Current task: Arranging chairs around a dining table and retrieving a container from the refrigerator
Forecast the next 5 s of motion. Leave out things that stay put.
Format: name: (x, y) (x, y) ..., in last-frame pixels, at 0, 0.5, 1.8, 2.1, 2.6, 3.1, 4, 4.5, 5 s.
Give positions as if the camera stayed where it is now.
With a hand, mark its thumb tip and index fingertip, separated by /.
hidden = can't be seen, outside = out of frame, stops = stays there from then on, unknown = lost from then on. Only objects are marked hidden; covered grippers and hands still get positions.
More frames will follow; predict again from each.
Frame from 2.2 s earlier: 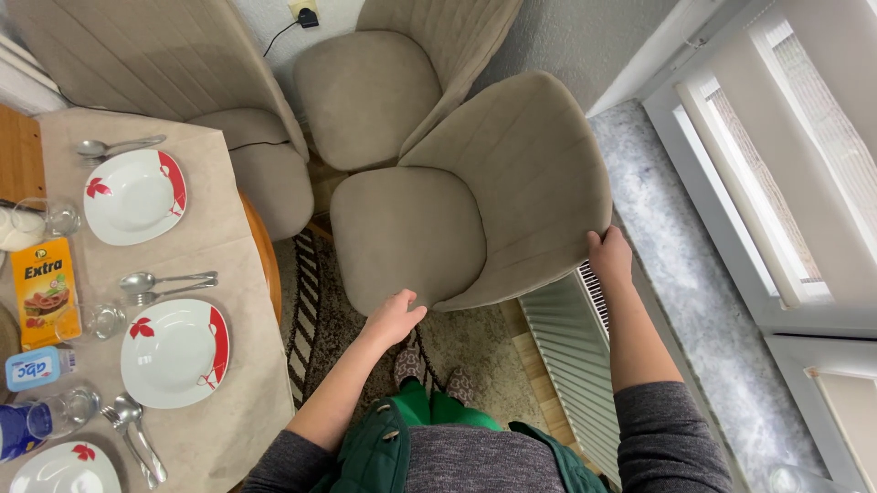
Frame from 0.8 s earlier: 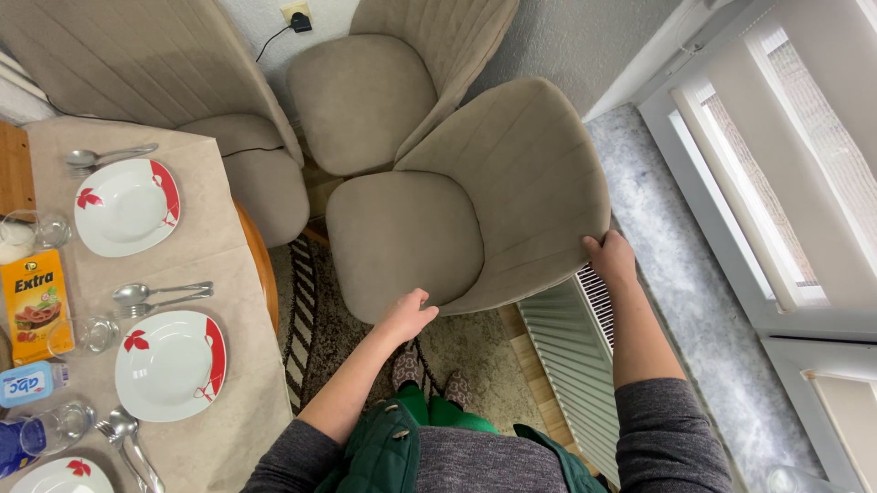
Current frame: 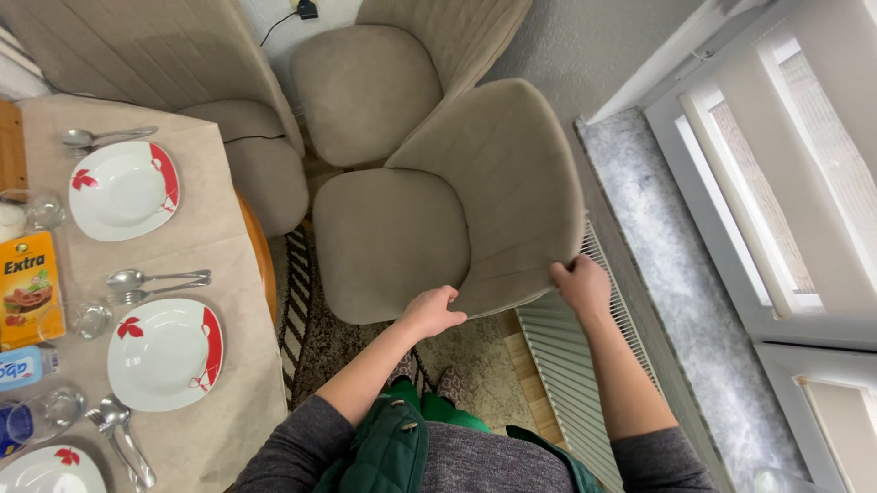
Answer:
beige upholstered chair: (456, 222) (449, 222) (417, 260) (415, 269) (434, 305) (420, 354) (364, 474) outside outside
left hand: (465, 316)/(454, 293) (536, 334)/(515, 270) (451, 374)/(446, 364) (442, 384)/(436, 372) (442, 410)/(441, 403) (375, 445)/(383, 437) (263, 491)/(269, 472) outside outside
right hand: (556, 266)/(563, 279) (531, 273)/(549, 298) (473, 179)/(484, 147) (471, 187)/(481, 167) (516, 224)/(529, 210) (508, 306)/(536, 302) (502, 484)/(507, 478) outside outside

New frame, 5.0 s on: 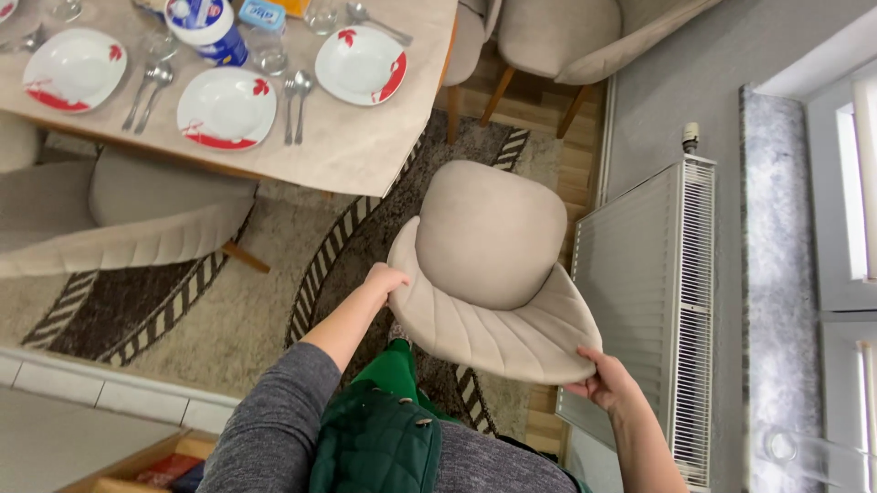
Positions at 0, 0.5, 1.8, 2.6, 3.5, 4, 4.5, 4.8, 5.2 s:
beige upholstered chair: (486, 278) (488, 272) (383, 332) (354, 297) (324, 307) (325, 298) (323, 302) (325, 296) (328, 295)
left hand: (403, 284)/(394, 276) (406, 280)/(390, 272) (289, 478)/(284, 465) (230, 382)/(226, 379) (169, 398)/(156, 385) (179, 380)/(165, 370) (180, 391)/(167, 383) (180, 386)/(166, 379) (174, 389)/(166, 384)
right hand: (577, 349)/(575, 353) (580, 345)/(576, 356) (474, 368)/(492, 363) (414, 348)/(436, 346) (358, 391)/(370, 393) (370, 370)/(381, 371) (372, 367)/(382, 373) (397, 396)/(395, 404) (412, 374)/(411, 376)

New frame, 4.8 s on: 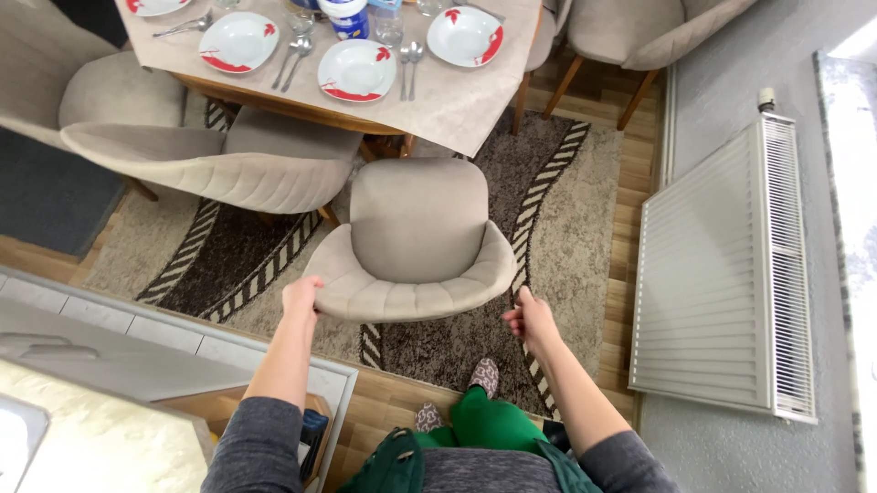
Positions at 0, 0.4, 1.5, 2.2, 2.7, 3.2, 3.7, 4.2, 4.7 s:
beige upholstered chair: (415, 252) (419, 251) (393, 249) (393, 249) (393, 249) (393, 249) (393, 249) hidden hidden
left hand: (326, 283)/(309, 283) (323, 283)/(310, 287) (384, 235)/(365, 229) (524, 202)/(506, 197) (576, 170)/(553, 171) (593, 133)/(571, 137) (596, 68)/(580, 76) (589, 39)/(570, 51) (607, 0)/(590, 15)
right hand: (521, 288)/(515, 302) (537, 265)/(533, 273) (571, 246)/(572, 248) (633, 245)/(632, 247) (713, 198)/(708, 202) (715, 171)/(710, 176) (719, 109)/(713, 114) (702, 65)/(697, 74) outside

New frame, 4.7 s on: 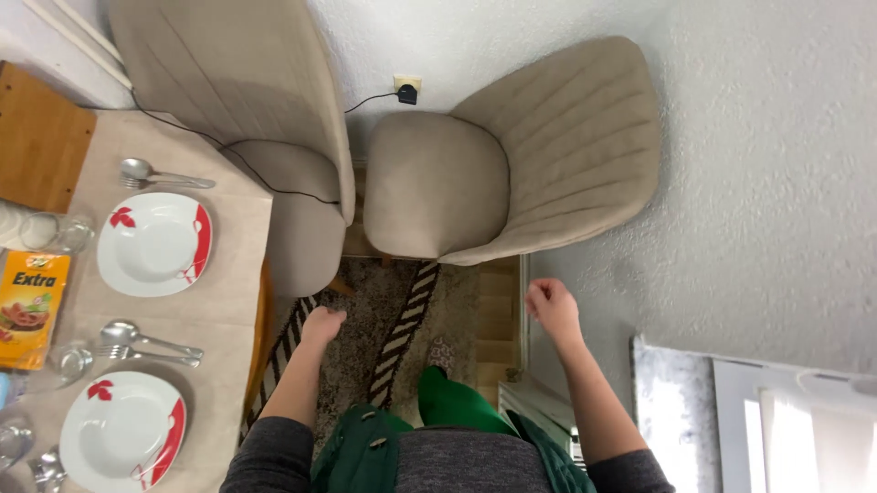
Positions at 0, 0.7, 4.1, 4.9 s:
beige upholstered chair: (500, 175) (508, 189) (460, 352) (444, 336)
beige upholstered chair: (274, 148) (274, 148) (274, 148) (316, 196)
left hand: (346, 314)/(336, 317) (382, 219)/(372, 221) (326, 319)/(319, 343) (307, 275)/(303, 297)
right hand: (534, 289)/(534, 289) (626, 107)/(645, 88) (536, 274)/(542, 265) (326, 154)/(339, 149)

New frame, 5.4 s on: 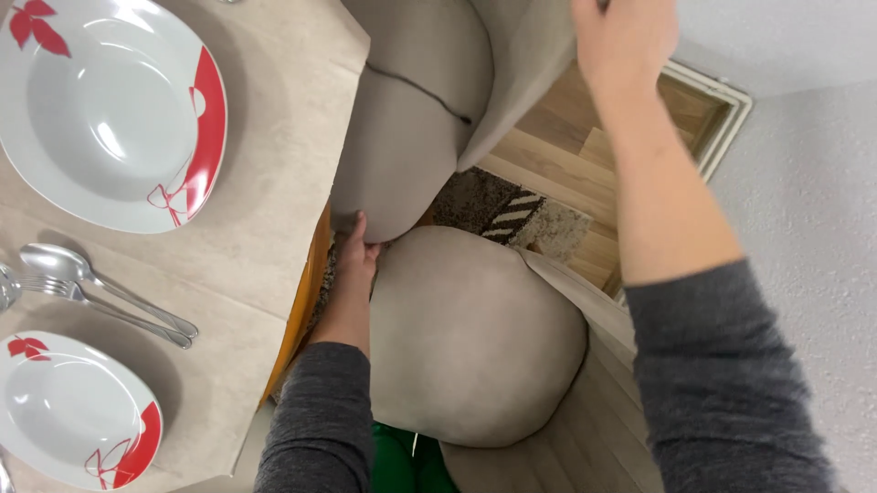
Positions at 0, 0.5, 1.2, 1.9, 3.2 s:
beige upholstered chair: (562, 377) (562, 377) (562, 377) (577, 429) (586, 485)
beige upholstered chair: (438, 82) (523, 81) stops
left hand: (358, 210)/(355, 213) (351, 188)/(345, 198) (410, 259)/(379, 255) (415, 339)/(388, 315) (406, 480)/(389, 470)
right hand: outside/(595, 2) (634, 150)/(635, 185) (611, 288)/(636, 267) outside outside

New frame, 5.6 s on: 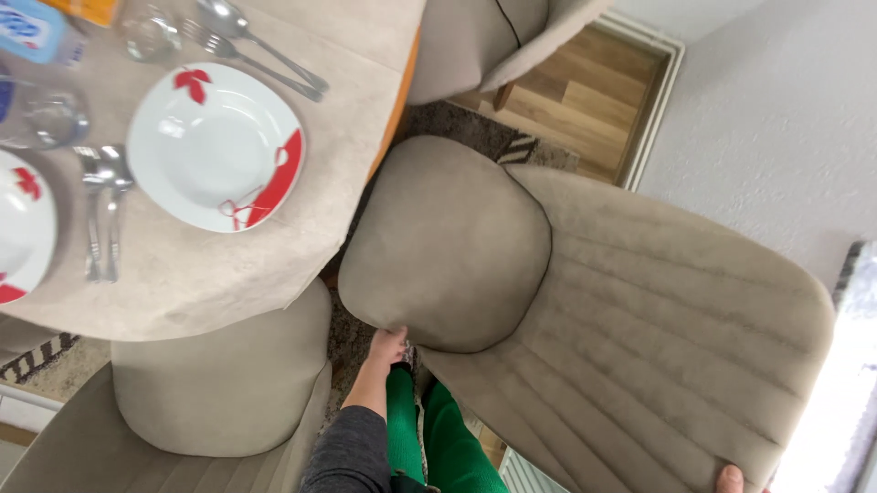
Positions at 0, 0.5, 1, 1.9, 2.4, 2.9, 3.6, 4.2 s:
beige upholstered chair: (545, 294) (541, 286) (538, 273) (545, 262) stops
left hand: (405, 326)/(399, 330) (381, 308)/(375, 306) (391, 422)/(389, 406) outside outside outside outside outside

